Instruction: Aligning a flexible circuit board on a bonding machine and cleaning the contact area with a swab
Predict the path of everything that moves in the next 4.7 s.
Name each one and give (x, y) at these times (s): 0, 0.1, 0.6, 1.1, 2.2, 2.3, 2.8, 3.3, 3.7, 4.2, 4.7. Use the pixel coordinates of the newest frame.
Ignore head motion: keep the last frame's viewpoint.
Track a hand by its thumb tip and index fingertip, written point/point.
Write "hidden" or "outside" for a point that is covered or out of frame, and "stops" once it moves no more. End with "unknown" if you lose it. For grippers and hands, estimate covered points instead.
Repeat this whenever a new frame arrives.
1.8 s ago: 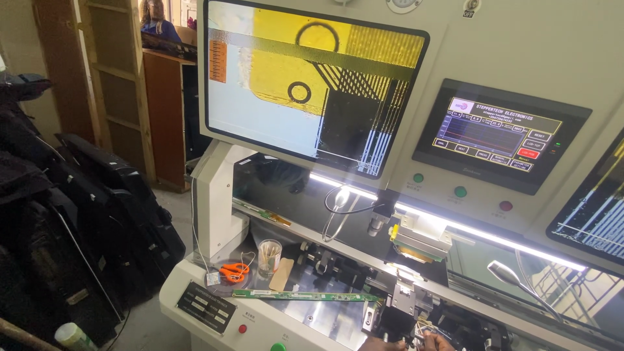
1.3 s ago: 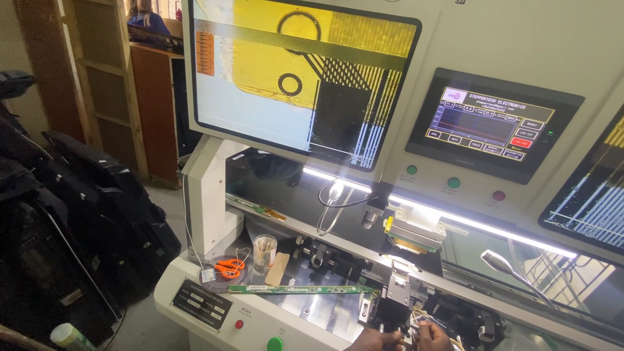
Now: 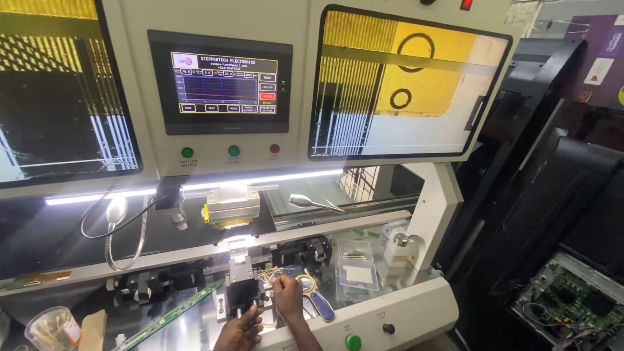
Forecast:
left hand: (256, 304)/(262, 311) (256, 305)/(262, 310) (256, 306)/(262, 311) (256, 306)/(262, 310) (257, 304)/(264, 310) (257, 304)/(261, 310) (240, 318)/(251, 327) (239, 317)/(249, 323) stops

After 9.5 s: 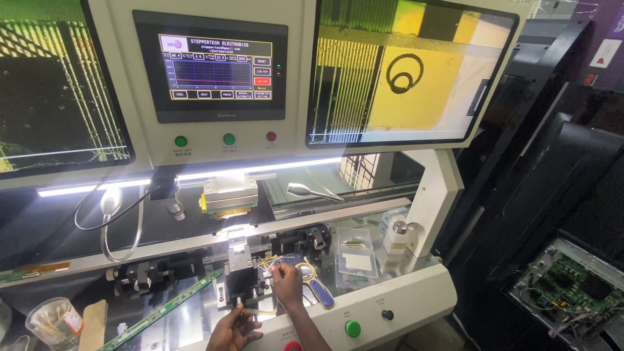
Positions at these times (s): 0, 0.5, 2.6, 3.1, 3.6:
silver adjustment knob: (239, 302) (238, 302) (226, 309) stops

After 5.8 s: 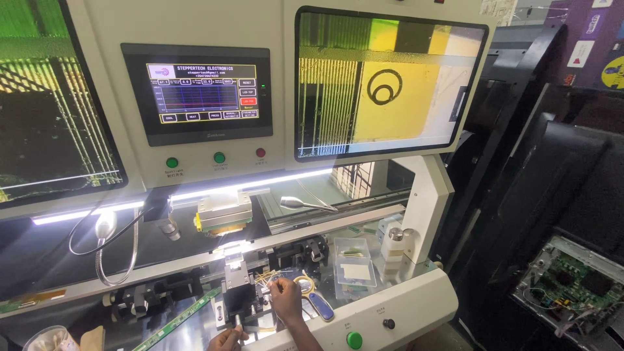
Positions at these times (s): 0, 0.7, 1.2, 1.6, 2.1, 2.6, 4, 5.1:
left hand: (242, 325)/(249, 338) (240, 325)/(248, 341) (239, 325)/(248, 341) (240, 325)/(247, 340) (240, 326)/(248, 342) (240, 326)/(247, 341) (251, 311)/(256, 316) (251, 310)/(253, 315)

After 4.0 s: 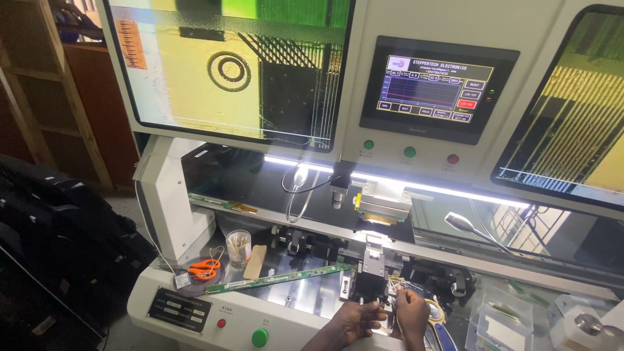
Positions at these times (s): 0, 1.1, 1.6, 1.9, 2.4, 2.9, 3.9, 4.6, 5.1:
right hand: (400, 286)/(396, 305) (398, 288)/(394, 291) (398, 287)/(393, 291) (398, 288)/(392, 289) (400, 289)/(395, 289) (405, 289)/(399, 290) (405, 284)/(400, 293) (406, 285)/(405, 300) (403, 288)/(404, 302)

